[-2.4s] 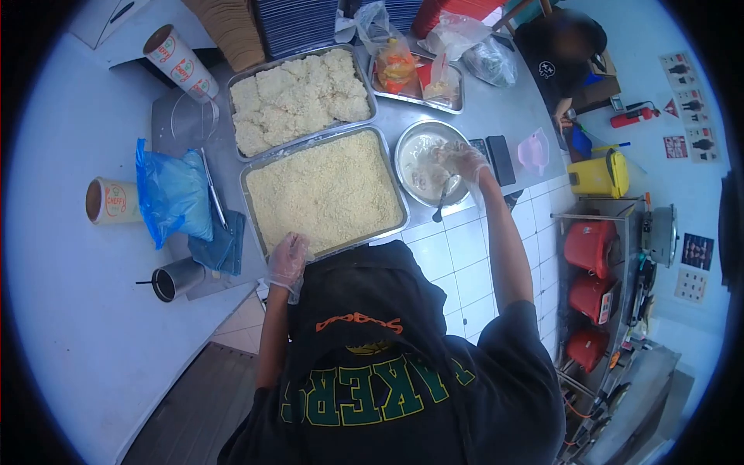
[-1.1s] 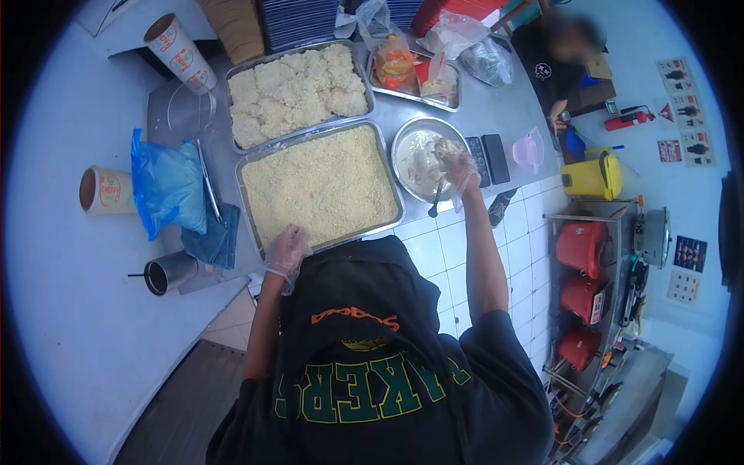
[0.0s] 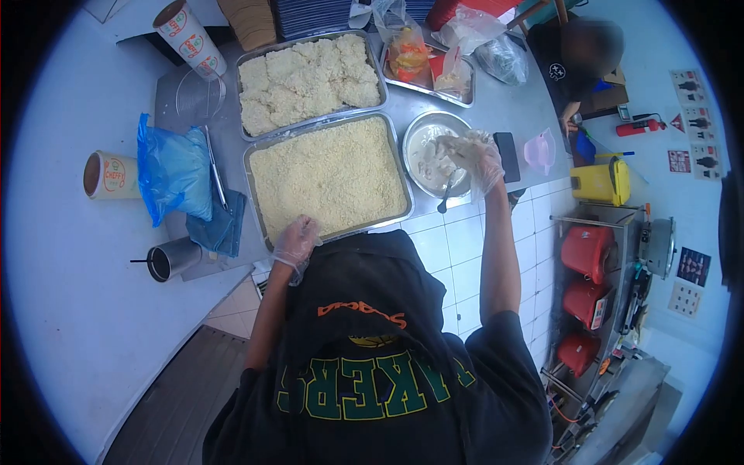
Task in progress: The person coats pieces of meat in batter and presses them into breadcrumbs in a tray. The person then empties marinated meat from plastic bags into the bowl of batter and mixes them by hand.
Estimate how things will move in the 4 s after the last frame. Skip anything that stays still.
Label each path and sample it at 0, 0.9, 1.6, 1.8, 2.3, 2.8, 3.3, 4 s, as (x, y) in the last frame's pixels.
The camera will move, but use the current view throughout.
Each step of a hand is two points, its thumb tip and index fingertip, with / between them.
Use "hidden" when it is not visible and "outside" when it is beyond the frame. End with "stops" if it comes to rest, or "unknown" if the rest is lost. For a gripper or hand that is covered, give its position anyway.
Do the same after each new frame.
batter-coated meat piece: (446, 151) (313, 182) (305, 185) (302, 184) (312, 183) stops
left hand: (315, 224)/(311, 226) (279, 237)/(278, 240) (271, 246)/(272, 248) (270, 242)/(270, 244) (286, 227)/(282, 229) (295, 196)/(279, 179) (349, 141)/(339, 145) (301, 177)/(292, 178)
right hand: (465, 146)/(465, 136) (362, 162)/(360, 157) (303, 172)/(305, 165) (307, 168)/(310, 163) (329, 161)/(330, 156) (353, 144)/(356, 141) (432, 138)/(432, 132) (446, 146)/(446, 138)

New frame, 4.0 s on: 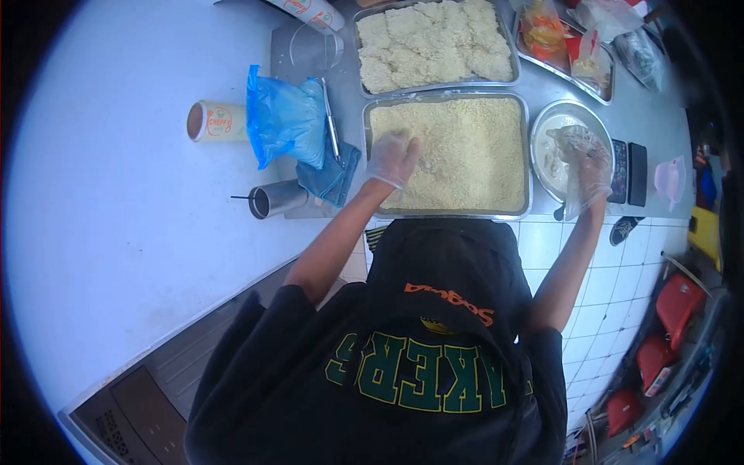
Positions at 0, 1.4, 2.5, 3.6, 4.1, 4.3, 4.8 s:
left hand: (417, 145)/(408, 144) (478, 139)/(474, 112) (498, 160)/(506, 128) (426, 124)/(430, 119) (472, 149)/(470, 118) (494, 146)/(496, 116) unknown
right hand: (576, 147)/(578, 137) (583, 181)/(586, 171) (580, 175)/(587, 167) (599, 180)/(602, 174) (595, 174)/(600, 164) (593, 170)/(596, 160) (585, 167)/(589, 161)

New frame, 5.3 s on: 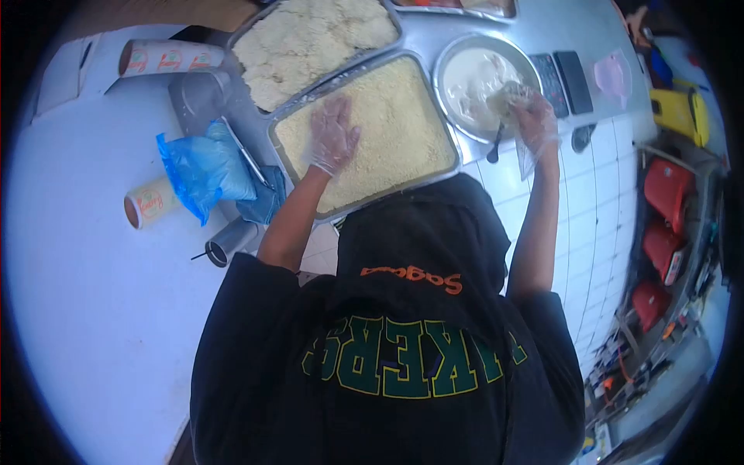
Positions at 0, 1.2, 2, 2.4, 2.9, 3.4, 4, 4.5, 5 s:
batter-coated meat piece: hidden (341, 141) (314, 160) (334, 142) (334, 142) (334, 142) (334, 142) hidden hidden
left hand: (358, 129)/(344, 100) (354, 154)/(335, 137) (325, 151)/(300, 169) (422, 143)/(414, 135) (412, 119)/(400, 126) (391, 106)/(379, 85) (428, 158)/(429, 149) (317, 119)/(327, 133) (350, 120)/(348, 96)
right hand: (508, 102)/(512, 90) (497, 96)/(498, 84) (474, 98)/(482, 85) (491, 101)/(496, 89) (486, 109)/(492, 98) (489, 108)/(499, 98) (496, 102)/(502, 90) (483, 98)/(490, 86) (484, 100)/(493, 87)

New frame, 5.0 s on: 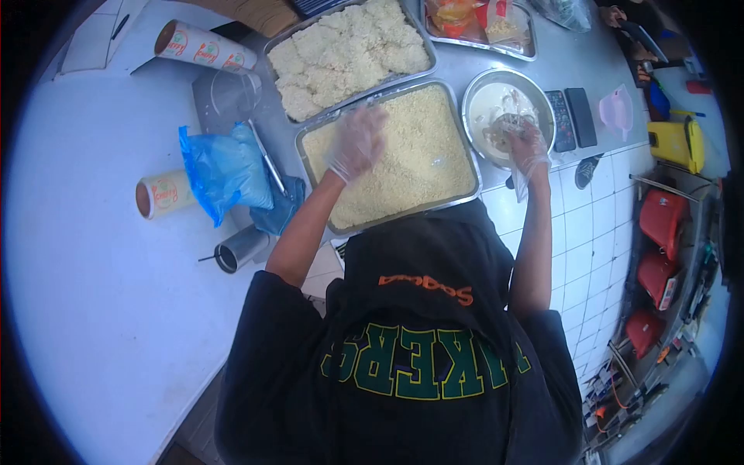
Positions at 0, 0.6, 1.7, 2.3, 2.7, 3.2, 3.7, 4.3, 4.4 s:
batter-coated meat piece: hidden hidden (386, 156) (370, 151) (372, 90) (373, 47) (385, 53) stops
left hand: (383, 138)/(384, 115) (426, 134)/(420, 106) (396, 171)/(387, 145) (375, 159)/(367, 134) (369, 85)/(356, 68) (380, 67)/(379, 51) (389, 89)/(383, 86) (404, 172)/(397, 145) (408, 169)/(400, 142)
right hand: (506, 130)/(513, 119) (514, 141)/(520, 132) (517, 136)/(523, 125) (521, 142)/(530, 131) (517, 139)/(527, 128) (519, 135)/(523, 126) (521, 134)/(528, 126) (492, 124)/(490, 112) (492, 119)/(489, 109)

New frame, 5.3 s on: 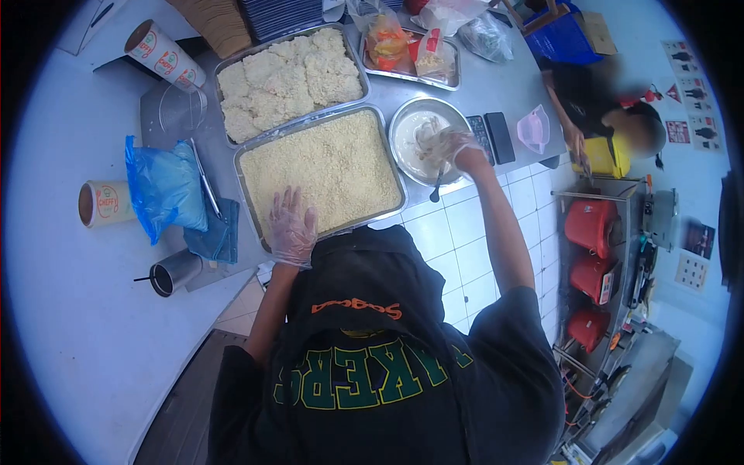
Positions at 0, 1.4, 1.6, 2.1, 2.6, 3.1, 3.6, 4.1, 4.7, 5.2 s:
left hand: (311, 212)/(297, 190) (313, 212)/(308, 200) (322, 204)/(319, 200) (446, 176)/(434, 172) (450, 205)/(444, 203) (317, 204)/(315, 208) (298, 196)/(295, 215) (280, 195)/(279, 215) stops
right hand: (441, 148)/(442, 141) (441, 151)/(443, 144) (457, 131)/(457, 131) (483, 131)/(447, 119) (441, 141)/(443, 144) (405, 158)/(403, 154) (442, 102)/(435, 93) (364, 19)/(363, 16) (395, 40)/(395, 36) (373, 35)/(380, 33)

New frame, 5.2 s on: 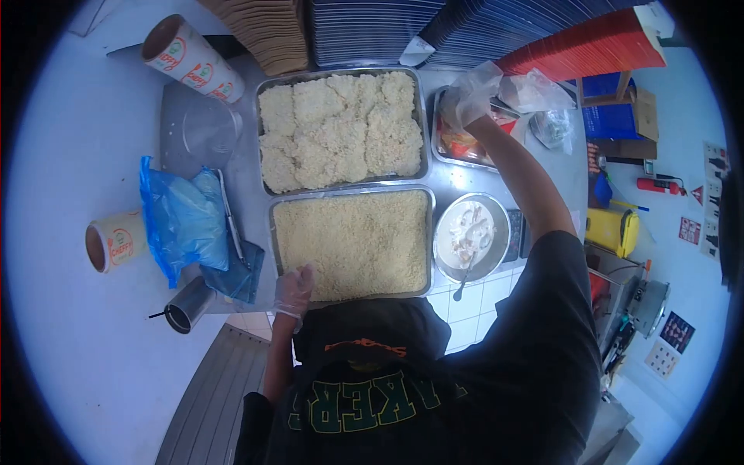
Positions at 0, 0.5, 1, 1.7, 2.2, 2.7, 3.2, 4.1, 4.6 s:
orange marinated meat piece: hidden (475, 119) (486, 217) (461, 238) stops
orange marinated meat piece: hidden hidden hidden hidden hidden hidden (473, 125) (562, 166) (494, 238)
left hand: (310, 267)/(306, 277) (305, 265)/(302, 275) (311, 243)/(315, 240) (337, 263)/(338, 262) (301, 264)/(308, 266) (302, 263)/(307, 268) (302, 259)/(307, 265) (302, 265)/(307, 269) (321, 268)/(319, 269)
right hand: (447, 95)/(455, 95) (481, 107)/(482, 108) (490, 221)/(495, 221) (501, 107)/(499, 100) (457, 119)/(454, 112) (467, 115)/(466, 109) (465, 109)/(468, 102) (565, 170)/(568, 144) (495, 250)/(499, 229)

